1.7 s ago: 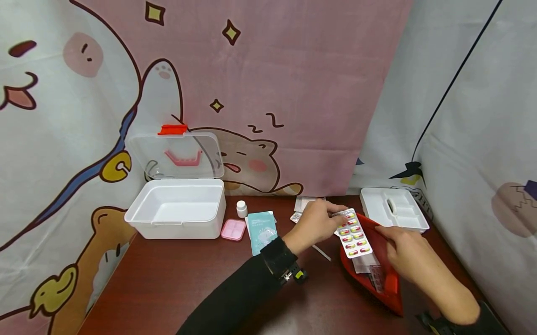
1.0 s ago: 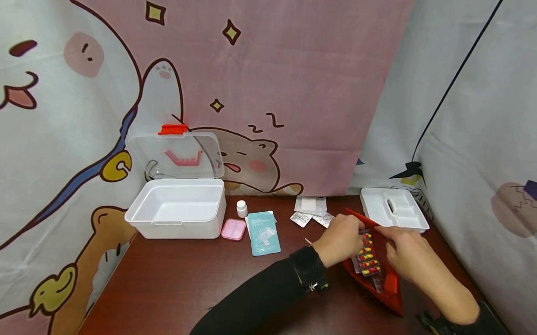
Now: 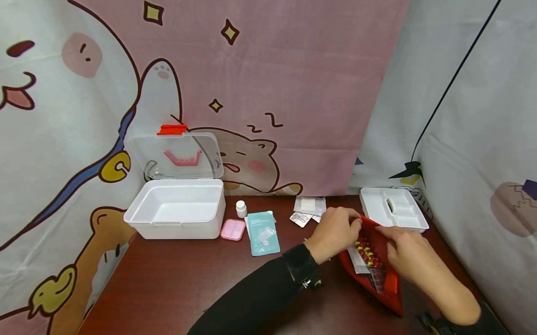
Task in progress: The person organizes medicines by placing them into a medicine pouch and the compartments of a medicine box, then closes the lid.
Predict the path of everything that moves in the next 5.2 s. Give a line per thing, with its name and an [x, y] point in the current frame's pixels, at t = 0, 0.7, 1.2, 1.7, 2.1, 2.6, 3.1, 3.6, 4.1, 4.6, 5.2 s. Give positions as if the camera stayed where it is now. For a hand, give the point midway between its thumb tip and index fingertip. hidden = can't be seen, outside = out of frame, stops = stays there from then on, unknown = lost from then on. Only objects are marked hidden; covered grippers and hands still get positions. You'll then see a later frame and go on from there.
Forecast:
red and yellow capsule blister pack: [300, 219] hidden hidden hidden [307, 220] [310, 217] [313, 213] [335, 219] [346, 239] [359, 247] [373, 267]
left hand: [364, 221] [316, 202] [307, 213] [306, 217] [306, 221] [302, 221] [306, 212] [328, 216] [345, 232] [363, 245] [378, 261]

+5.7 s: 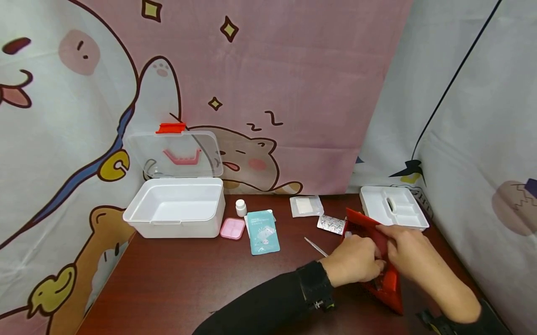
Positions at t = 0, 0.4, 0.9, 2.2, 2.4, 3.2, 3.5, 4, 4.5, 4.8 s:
orange capsule blister pack: [331, 224] [331, 224] [331, 224] [337, 225] [333, 222] [331, 214] [337, 222] [345, 241] [356, 244] [361, 243]
left hand: [380, 269] [369, 236] [334, 210] [331, 231] [326, 230] [329, 210] [335, 215] [348, 232] [357, 240] [361, 240]

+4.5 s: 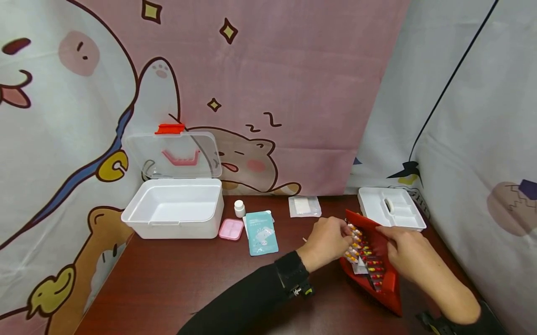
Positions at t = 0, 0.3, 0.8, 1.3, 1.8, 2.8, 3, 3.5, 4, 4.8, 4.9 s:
orange capsule blister pack: [354, 244] [358, 244] stops
left hand: [355, 240] [359, 240] [361, 243] [363, 245] [363, 245] [321, 214] [312, 216] [308, 215] [309, 220] [310, 219] [310, 215]

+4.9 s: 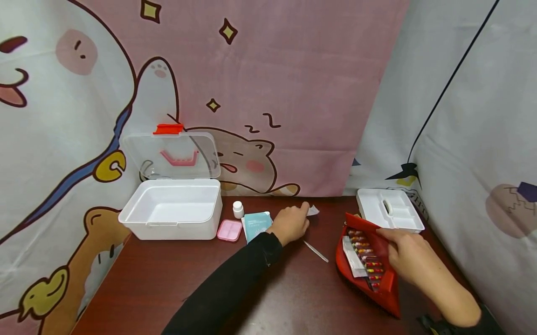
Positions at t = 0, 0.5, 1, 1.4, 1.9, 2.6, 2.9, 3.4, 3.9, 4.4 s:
white wound dressing packet: [311, 211] [311, 203] [341, 219] [356, 247] [370, 261] stops
left hand: [309, 216] [310, 205] [332, 214] [351, 240] [370, 252] [362, 263] [362, 258] [345, 236] [318, 246] [318, 254]

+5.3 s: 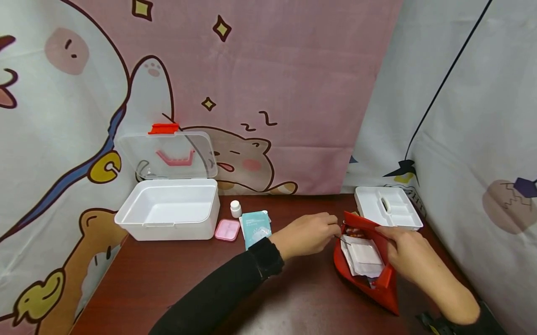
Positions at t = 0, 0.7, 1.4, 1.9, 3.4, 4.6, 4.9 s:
metal tweezers: [341, 239] [361, 246] [373, 251] stops
teal sachet: [256, 229] [256, 229] [256, 229] [256, 229] [265, 232] [315, 229] [333, 247]
left hand: [339, 237] [371, 255] [363, 248] [299, 231] [264, 220] [317, 216] [335, 230]

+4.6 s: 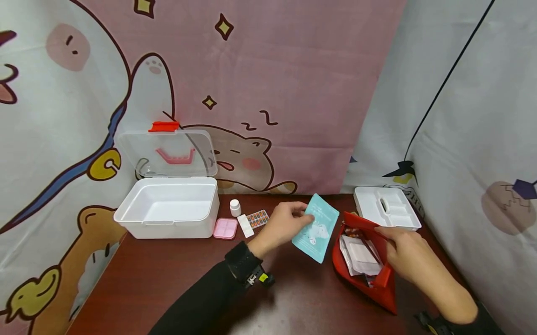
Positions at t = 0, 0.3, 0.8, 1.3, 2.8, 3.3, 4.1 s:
teal sachet: [315, 228] [333, 246] [355, 250] [364, 257] stops
left hand: [317, 216] [335, 230] [351, 234] [362, 245] [318, 220] [279, 217] [265, 219]

